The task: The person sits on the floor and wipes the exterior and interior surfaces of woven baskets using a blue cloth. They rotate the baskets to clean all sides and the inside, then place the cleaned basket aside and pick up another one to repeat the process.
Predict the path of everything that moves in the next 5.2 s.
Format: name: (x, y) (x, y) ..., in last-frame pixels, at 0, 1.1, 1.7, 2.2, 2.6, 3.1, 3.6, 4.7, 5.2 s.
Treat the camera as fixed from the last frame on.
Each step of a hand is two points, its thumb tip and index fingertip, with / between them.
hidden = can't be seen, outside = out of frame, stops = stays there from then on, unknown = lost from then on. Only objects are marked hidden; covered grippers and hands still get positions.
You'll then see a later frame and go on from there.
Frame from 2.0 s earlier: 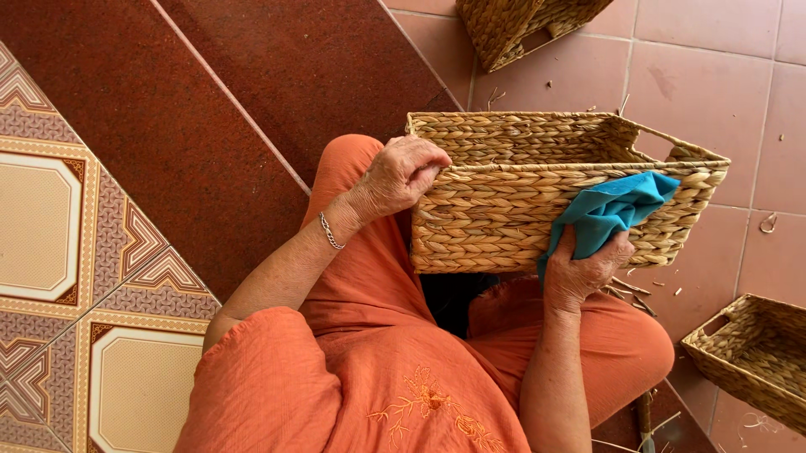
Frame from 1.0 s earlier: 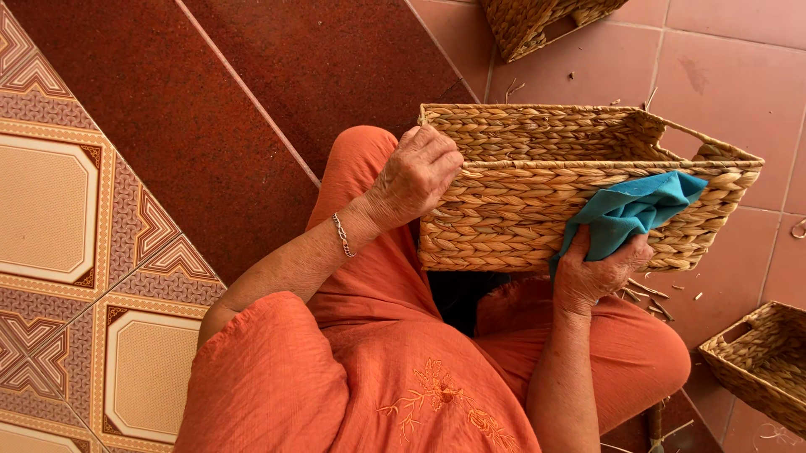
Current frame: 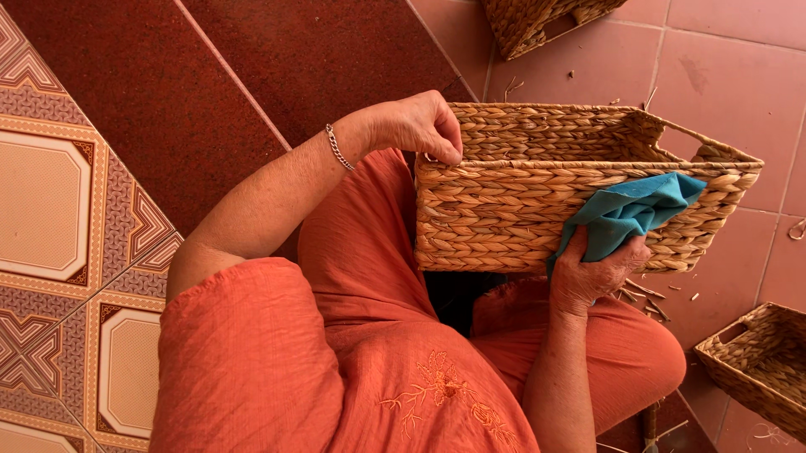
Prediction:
rectangular woven basket: (573, 186) (572, 187) (572, 187) (572, 188) (573, 189) (573, 190) (574, 191) (572, 198) (577, 202)
blue cloth: (627, 211) (629, 213) (629, 213) (628, 213) (628, 213) (626, 214) (625, 215) (621, 211) (494, 200)
left hand: (456, 163)/(459, 158) (454, 166)/(462, 163) (454, 172)/(456, 167) (455, 164)/(458, 166) (455, 168)/(457, 166) (451, 169)/(452, 170) (452, 162)/(450, 168) (446, 157)/(443, 162) (449, 154)/(459, 151)
right hand: (581, 223)/(639, 227) (583, 226)/(640, 229) (579, 225)/(636, 230) (579, 227)/(633, 234) (578, 227)/(635, 231) (579, 227)/(637, 230) (580, 228)/(636, 231) (577, 221)/(638, 225) (486, 248)/(503, 217)

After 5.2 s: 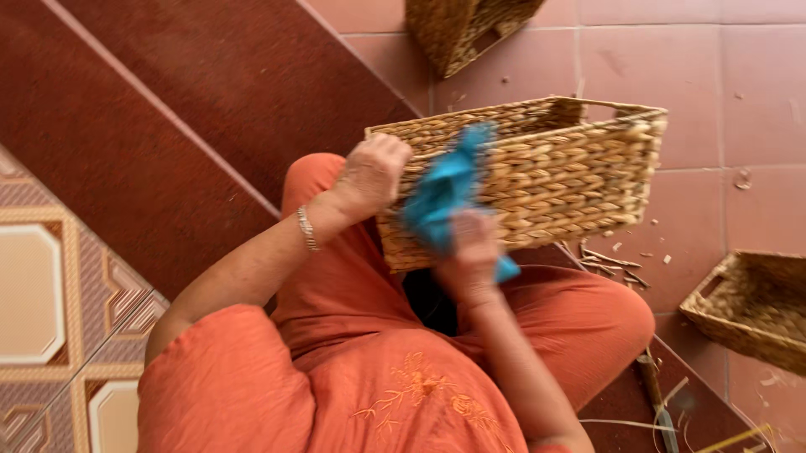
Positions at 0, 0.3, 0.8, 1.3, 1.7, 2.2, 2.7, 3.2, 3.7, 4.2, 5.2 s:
rectangular woven basket: (519, 181) (501, 184) (527, 164) (505, 174) (501, 161) (512, 151) (506, 160) (505, 167) (509, 171) (499, 174) (505, 177)
blue cloth: (447, 195) (580, 166) (412, 217) (573, 154) (546, 144) (446, 164) (652, 135) (517, 158) (416, 202) (651, 149) (522, 160)
left hand: (397, 162)/(405, 158) (400, 160)/(405, 159) (404, 122)/(390, 146) (433, 99)/(417, 123) (416, 100)/(403, 123) (413, 85)/(401, 111) (414, 99)/(402, 131) (398, 103)/(390, 130) (375, 115)/(381, 143) (393, 126)/(374, 158) (394, 131)/(380, 158)
right hand: (451, 241)/(457, 208) (579, 197)/(621, 167) (404, 243)/(418, 215) (544, 155)/(592, 136) (532, 153)/(566, 130) (422, 193)/(456, 157) (623, 130)/(683, 132) (497, 187)/(520, 155) (415, 234)/(412, 204) (613, 154)/(667, 152) (485, 190)/(520, 166)

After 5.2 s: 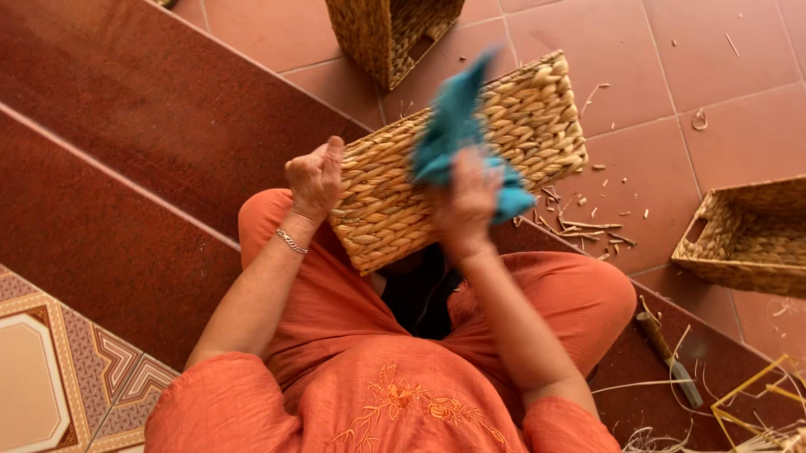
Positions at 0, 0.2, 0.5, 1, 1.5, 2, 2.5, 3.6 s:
rectangular woven basket: (453, 161) (462, 153) (440, 177) (420, 194) (466, 128) (429, 165) (456, 153) (489, 147)
blue cloth: (462, 141) (374, 217) (601, 128) (554, 186) (610, 201) (427, 248) (507, 97) (406, 173)
left hand: (336, 140)/(332, 170) (330, 139)/(332, 163) (342, 163)/(335, 180) (432, 140)/(412, 149) (376, 144)/(371, 159) (324, 166)/(330, 194) (355, 144)/(381, 159) (367, 140)/(393, 140)
right hand: (436, 177)/(462, 147) (390, 242)/(375, 221) (576, 140)/(623, 126) (577, 164)/(563, 164) (567, 235)/(625, 227) (401, 304)/(424, 269) (464, 141)/(501, 86) (417, 229)/(403, 202)

